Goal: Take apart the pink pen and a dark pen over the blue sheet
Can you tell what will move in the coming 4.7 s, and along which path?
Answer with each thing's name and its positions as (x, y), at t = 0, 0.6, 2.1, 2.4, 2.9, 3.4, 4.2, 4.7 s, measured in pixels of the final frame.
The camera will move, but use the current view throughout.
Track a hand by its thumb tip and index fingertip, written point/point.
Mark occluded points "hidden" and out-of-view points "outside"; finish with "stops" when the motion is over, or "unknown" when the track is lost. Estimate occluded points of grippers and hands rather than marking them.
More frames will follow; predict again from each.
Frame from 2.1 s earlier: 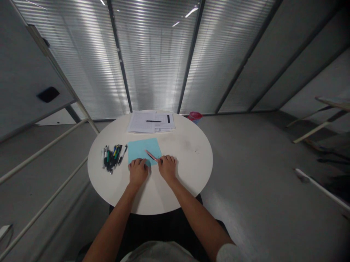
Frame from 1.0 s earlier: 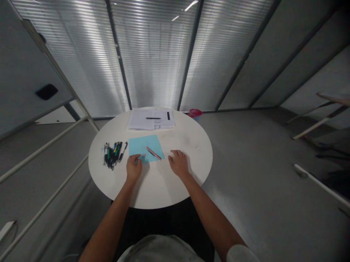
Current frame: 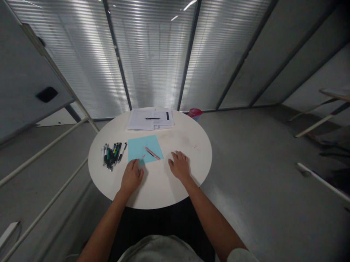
right hand: (170, 160)/(172, 153) (170, 160)/(172, 153) (154, 155)/(154, 155) (154, 154)/(154, 154) (155, 154)/(154, 154) (156, 152)/(154, 150) (158, 158)/(158, 156) (158, 157)/(156, 157)

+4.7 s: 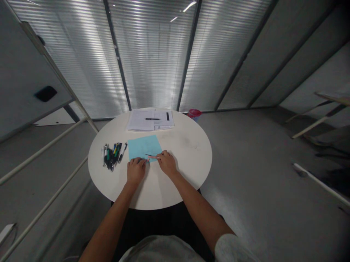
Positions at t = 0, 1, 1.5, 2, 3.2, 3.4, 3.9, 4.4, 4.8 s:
pink pen barrel: (154, 157) (153, 159) (154, 156) (154, 157) (150, 158) (150, 158) (154, 157) (160, 153) (161, 151)
thin dark ink refill: (150, 155) (150, 155) (151, 153) (147, 155) (135, 153) (135, 153) (142, 150) (157, 148) (158, 145)
left hand: (145, 163)/(146, 161) (144, 164)/(146, 161) (144, 164)/(146, 160) (152, 158)/(153, 158) (140, 154)/(142, 156) (140, 154)/(142, 156) (148, 157)/(150, 157) (154, 164)/(156, 157) (151, 163)/(154, 159)

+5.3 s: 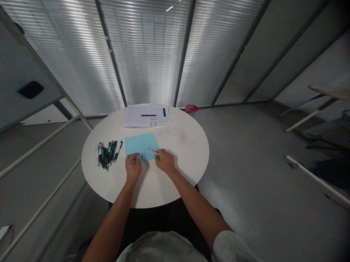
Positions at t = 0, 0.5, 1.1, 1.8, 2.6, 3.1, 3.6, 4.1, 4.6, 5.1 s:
pink pen barrel: (156, 152) (153, 156) (152, 156) (149, 156) (150, 157) (150, 157) (150, 157) (150, 157) (152, 155) (156, 151)
left hand: (137, 159)/(140, 155) (148, 160)/(148, 157) (149, 159)/(150, 157) (139, 154)/(139, 155) (138, 154)/(139, 155) (138, 154)/(139, 155) (141, 155)/(141, 156) (145, 156)/(146, 157) (143, 157)/(143, 155) (143, 160)/(145, 156)
right hand: (157, 155)/(157, 153) (153, 156)/(153, 157) (151, 157)/(153, 158) (150, 158)/(153, 159) (150, 158)/(154, 159) (150, 158)/(154, 159) (150, 159)/(154, 159) (150, 159)/(153, 159) (151, 156)/(153, 157) (156, 152)/(156, 154)

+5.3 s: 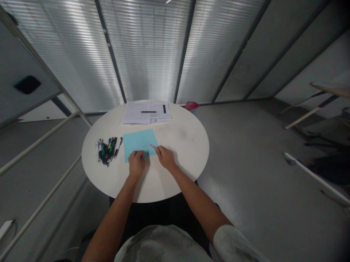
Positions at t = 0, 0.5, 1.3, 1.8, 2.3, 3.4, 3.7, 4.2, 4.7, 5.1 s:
pink pen barrel: (155, 148) (153, 151) (151, 152) (151, 152) (151, 152) stops
right hand: (156, 149)/(156, 151) (152, 152)/(154, 153) (151, 153)/(155, 155) (152, 153)/(155, 155) (151, 154)/(154, 155) (152, 156)/(152, 154) stops

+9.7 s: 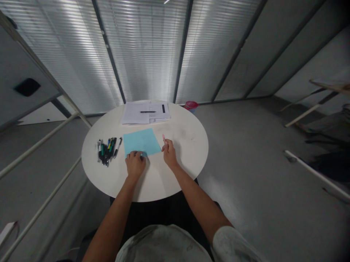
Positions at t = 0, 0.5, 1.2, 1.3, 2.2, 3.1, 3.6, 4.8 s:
pink pen barrel: (165, 143) (166, 144) (176, 147) (177, 147) (178, 149) (163, 149) (164, 150) (174, 150)
small pink pen tip: (164, 136) (166, 135) (183, 140) (184, 140) hidden hidden hidden hidden
right hand: (166, 143)/(163, 142) (165, 146)/(163, 143) (176, 143)/(174, 146) (178, 142)/(176, 143) (184, 139)/(180, 148) (157, 148)/(155, 153) (157, 149)/(157, 153) (173, 140)/(175, 142)

